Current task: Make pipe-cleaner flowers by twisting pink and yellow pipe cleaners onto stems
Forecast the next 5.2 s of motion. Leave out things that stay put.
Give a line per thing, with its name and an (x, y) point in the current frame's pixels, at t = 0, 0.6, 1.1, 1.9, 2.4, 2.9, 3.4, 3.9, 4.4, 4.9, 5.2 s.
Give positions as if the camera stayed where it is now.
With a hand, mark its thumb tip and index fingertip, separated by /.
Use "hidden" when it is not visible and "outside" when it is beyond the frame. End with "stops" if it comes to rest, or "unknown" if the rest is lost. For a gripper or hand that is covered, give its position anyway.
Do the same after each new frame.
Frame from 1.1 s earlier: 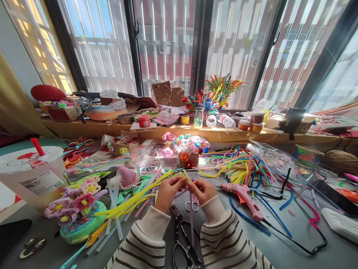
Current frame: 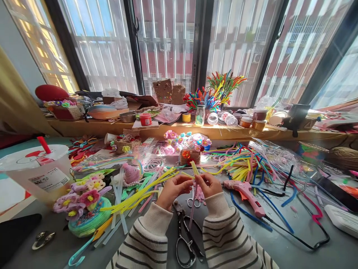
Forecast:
yellow and pink pipe-cleaner bunch: (196, 182) (193, 183) (193, 187) (192, 184) (195, 183) (193, 184) (193, 185) (195, 183) (193, 181) (192, 181) (193, 191)
left hand: (193, 183)/(192, 181) (188, 175)/(190, 173) (192, 182)/(194, 180) (190, 179)/(190, 178) (195, 182)/(195, 183) (196, 184)/(196, 184) (198, 186)/(197, 189) (196, 183)/(196, 184) (193, 179)/(192, 179) (193, 179)/(195, 180) (199, 189)/(200, 192)
right hand: (197, 176)/(196, 183) (193, 180)/(193, 187) (195, 184)/(194, 192) (193, 182)/(192, 187) (196, 178)/(194, 180) (195, 180)/(194, 180) (193, 180)/(192, 182) (197, 175)/(198, 181) (197, 174)/(199, 178) (198, 176)/(199, 181) (196, 182)/(195, 183)

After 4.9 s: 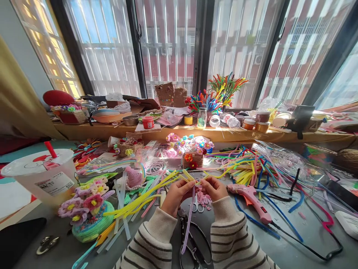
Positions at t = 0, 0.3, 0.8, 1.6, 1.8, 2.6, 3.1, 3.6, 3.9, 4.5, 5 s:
yellow and pink pipe-cleaner bunch: (195, 184) (196, 194) (197, 208) (194, 187) (194, 186) (196, 186) (202, 180) (204, 178) (202, 181) (196, 186) (194, 184)
left hand: (196, 181)/(198, 183) (202, 191)/(203, 194) (202, 209)/(203, 213) (196, 185)/(194, 186) (195, 184)/(194, 186) (195, 185)/(196, 184) (194, 183)/(196, 184) (202, 193)/(201, 198) (197, 185)/(198, 187) (197, 186)/(196, 184) (194, 184)/(192, 185)
right hand: (201, 179)/(202, 183) (199, 185)/(198, 185) (201, 202)/(200, 201) (209, 174)/(200, 181) (196, 185)/(197, 187) (197, 184)/(198, 187) (203, 177)/(205, 183) (205, 177)/(208, 180) (204, 181)/(205, 186) (200, 182)/(199, 185) (201, 181)/(202, 181)

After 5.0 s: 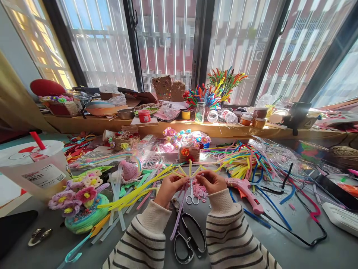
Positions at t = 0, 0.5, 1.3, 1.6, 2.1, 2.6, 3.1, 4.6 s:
left hand: (190, 178)/(188, 179) (196, 185)/(194, 185) (190, 178)/(189, 178) (190, 176)/(190, 180) (193, 182)/(193, 177) (192, 181)/(191, 175) (191, 178)/(187, 180) (192, 182)/(191, 184)
right hand: (197, 176)/(198, 176) (198, 174)/(198, 175) (189, 185)/(192, 179) (192, 183)/(193, 180) (195, 178)/(195, 181) (195, 178)/(195, 182) (193, 182)/(196, 186) (193, 182)/(195, 184)

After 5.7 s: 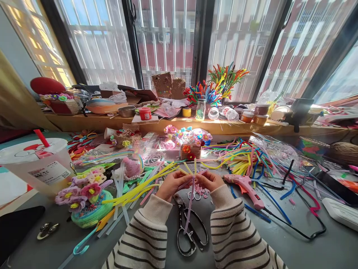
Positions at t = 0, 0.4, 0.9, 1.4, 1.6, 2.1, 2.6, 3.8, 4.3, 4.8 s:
right hand: (197, 174)/(196, 177) (197, 174)/(198, 174) (201, 170)/(198, 170) (197, 171)/(197, 172) (197, 171)/(199, 172) (196, 171)/(196, 168) (196, 173)/(192, 169) (195, 176)/(192, 175) (195, 176)/(190, 176) (194, 173)/(194, 177)

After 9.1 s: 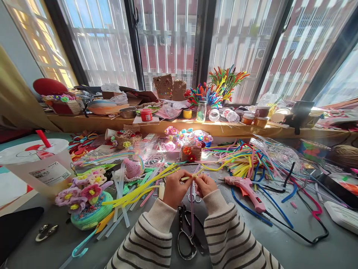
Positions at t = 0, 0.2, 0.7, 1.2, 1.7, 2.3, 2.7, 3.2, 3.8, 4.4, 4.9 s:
left hand: (194, 179)/(193, 179) (191, 175)/(188, 176) (193, 178)/(188, 174) (190, 173)/(182, 169) (191, 175)/(183, 173) (191, 174)/(181, 171) (190, 172)/(181, 170) (190, 174)/(183, 173) (188, 173)/(180, 172) (186, 169)/(190, 167) (193, 175)/(193, 172)
right hand: (193, 175)/(195, 182) (192, 177)/(193, 178) (189, 180)/(193, 184) (193, 173)/(189, 178) (192, 176)/(192, 185) (192, 173)/(190, 181) (198, 170)/(191, 182) (192, 175)/(192, 183) (190, 177)/(191, 182) (201, 170)/(203, 173) (197, 173)/(199, 175)

